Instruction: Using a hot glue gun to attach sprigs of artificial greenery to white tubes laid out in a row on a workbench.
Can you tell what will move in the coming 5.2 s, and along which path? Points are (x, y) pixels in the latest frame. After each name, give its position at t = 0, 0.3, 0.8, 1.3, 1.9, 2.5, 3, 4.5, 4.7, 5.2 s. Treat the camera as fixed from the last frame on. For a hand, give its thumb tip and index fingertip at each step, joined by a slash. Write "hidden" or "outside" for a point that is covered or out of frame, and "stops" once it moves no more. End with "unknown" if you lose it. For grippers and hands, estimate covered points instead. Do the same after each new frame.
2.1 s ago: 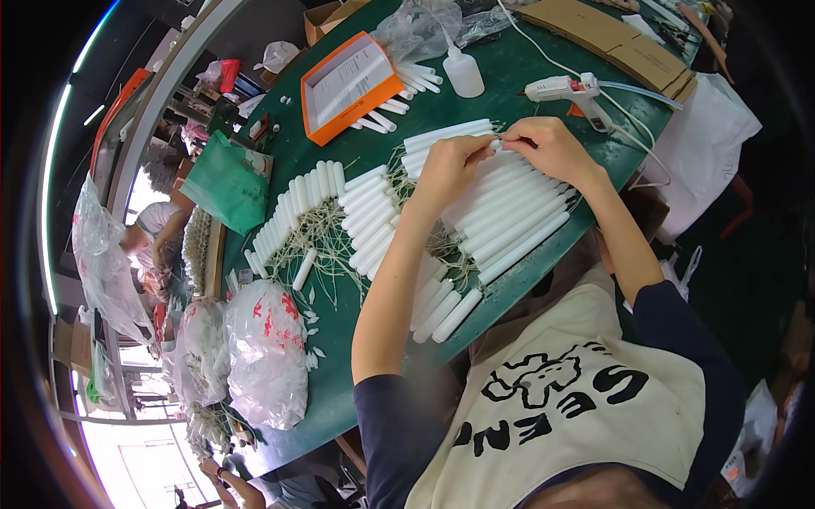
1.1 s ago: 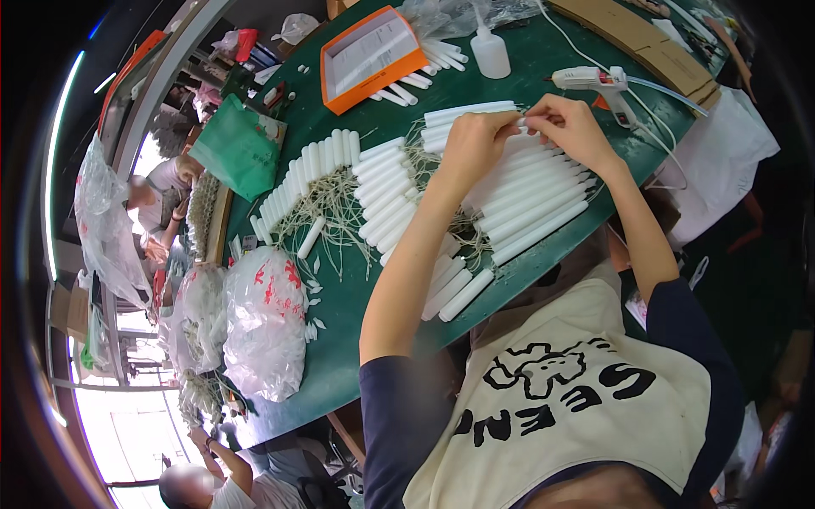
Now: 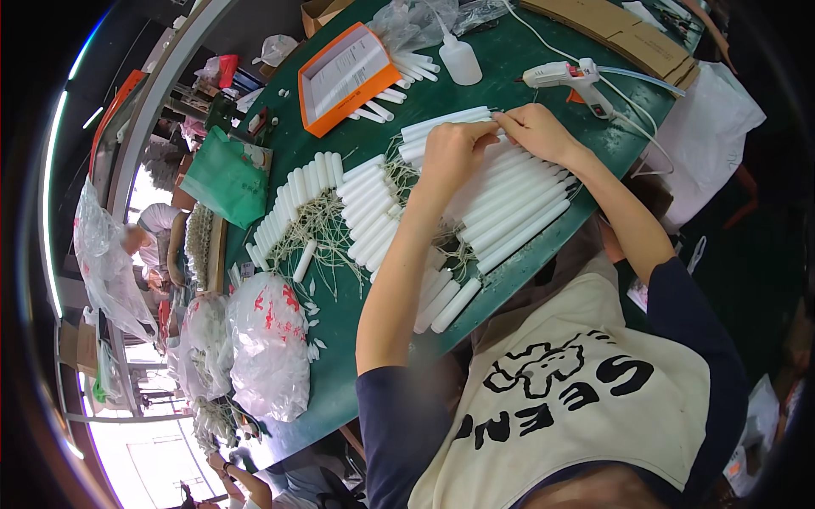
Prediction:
white hot glue gun: (569, 79) (569, 79) (569, 79) (569, 79) (569, 80) (577, 79) (575, 82) (568, 110) stops
left hand: (491, 136)/(498, 123) (487, 136)/(494, 124) (496, 133)/(498, 127) (488, 128)/(491, 117) (494, 125)/(492, 119) (494, 127)/(487, 122) (493, 129)/(490, 125) (487, 112)/(477, 113) stops
right hand: (498, 114)/(510, 134) (502, 124)/(507, 132) (500, 116)/(512, 137) (577, 98)/(584, 103) (569, 96)/(589, 82) (571, 93)/(588, 86) (571, 95)/(587, 89) (551, 123)/(577, 103) stops

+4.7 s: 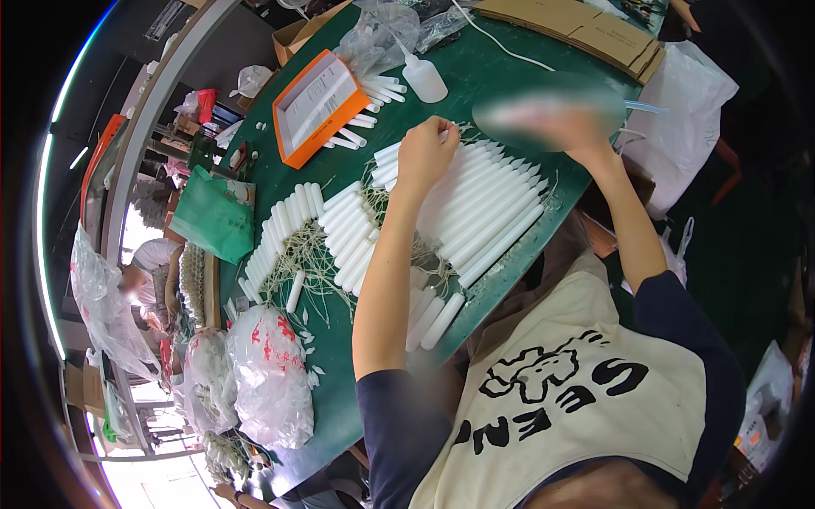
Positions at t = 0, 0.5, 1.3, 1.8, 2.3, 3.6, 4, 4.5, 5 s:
white hot glue gun: (532, 115) (532, 114) (531, 88) (536, 81) stops
left hand: (455, 128)/(446, 129) (455, 128)/(446, 129) (453, 124)/(450, 127) (457, 132)/(450, 129) (463, 128)/(458, 125) (460, 130)/(457, 131) (461, 133)/(458, 133) (457, 135)/(454, 135) (457, 144)/(453, 142)
right hand: (520, 130)/(545, 105) (519, 131)/(544, 108) (528, 103)/(544, 99) (538, 102)/(556, 78) (542, 178)/(563, 186) (343, 337)/(342, 339) (346, 342)/(336, 347) (347, 359)/(337, 366) (336, 365)/(332, 365)

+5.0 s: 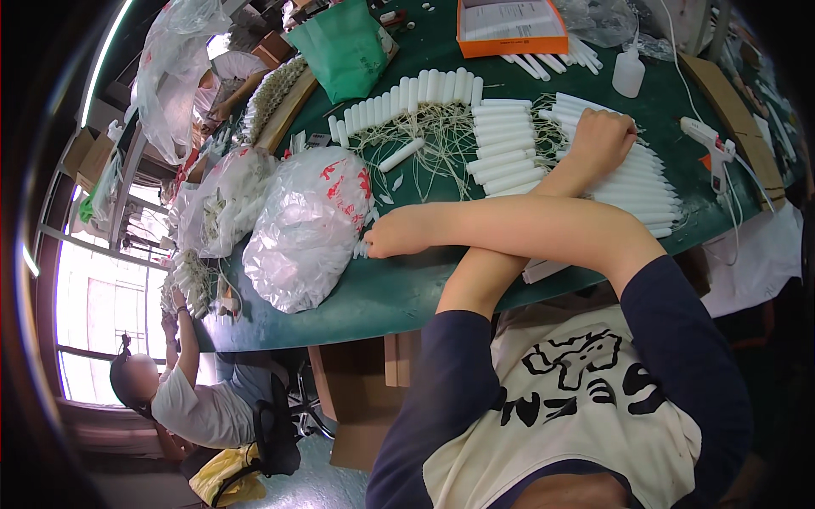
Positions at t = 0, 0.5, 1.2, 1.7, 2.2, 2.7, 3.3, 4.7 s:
small white flame-shaped tip: (363, 247) (481, 193) (652, 128) (643, 125) (642, 126) (642, 129) (638, 126) (628, 125)
left hand: (632, 137)/(629, 133) (636, 121)/(635, 119) (626, 116)/(622, 110) (627, 118)/(623, 112) (624, 116)/(621, 111) (622, 125)/(616, 116) (624, 130)/(624, 118) (628, 133)/(623, 126)
right hand: (391, 248)/(386, 246) (531, 110)/(519, 97) (651, 130)/(657, 126) (645, 127)/(651, 124) (646, 129)/(651, 127) (641, 130)/(645, 124) (644, 134)/(646, 128) (634, 130)/(636, 125)

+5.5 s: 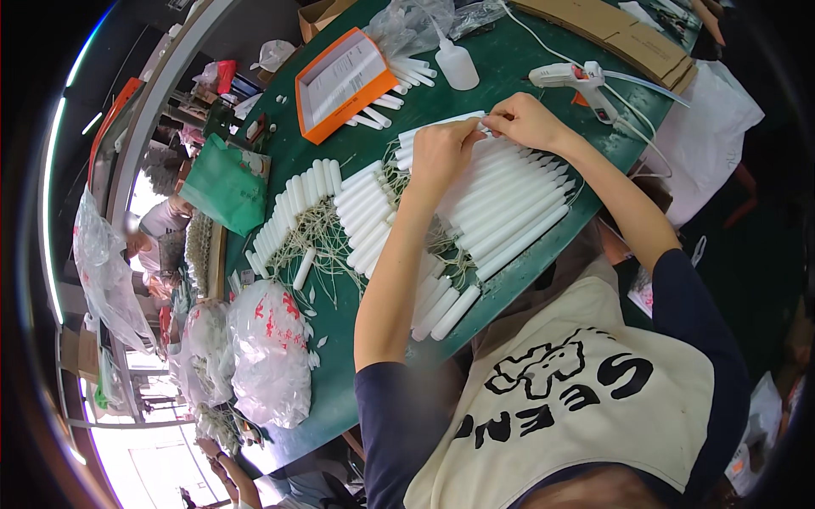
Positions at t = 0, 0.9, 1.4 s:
right hand: (484, 119)/(497, 131) (567, 108)/(579, 117) (583, 96)/(606, 83)

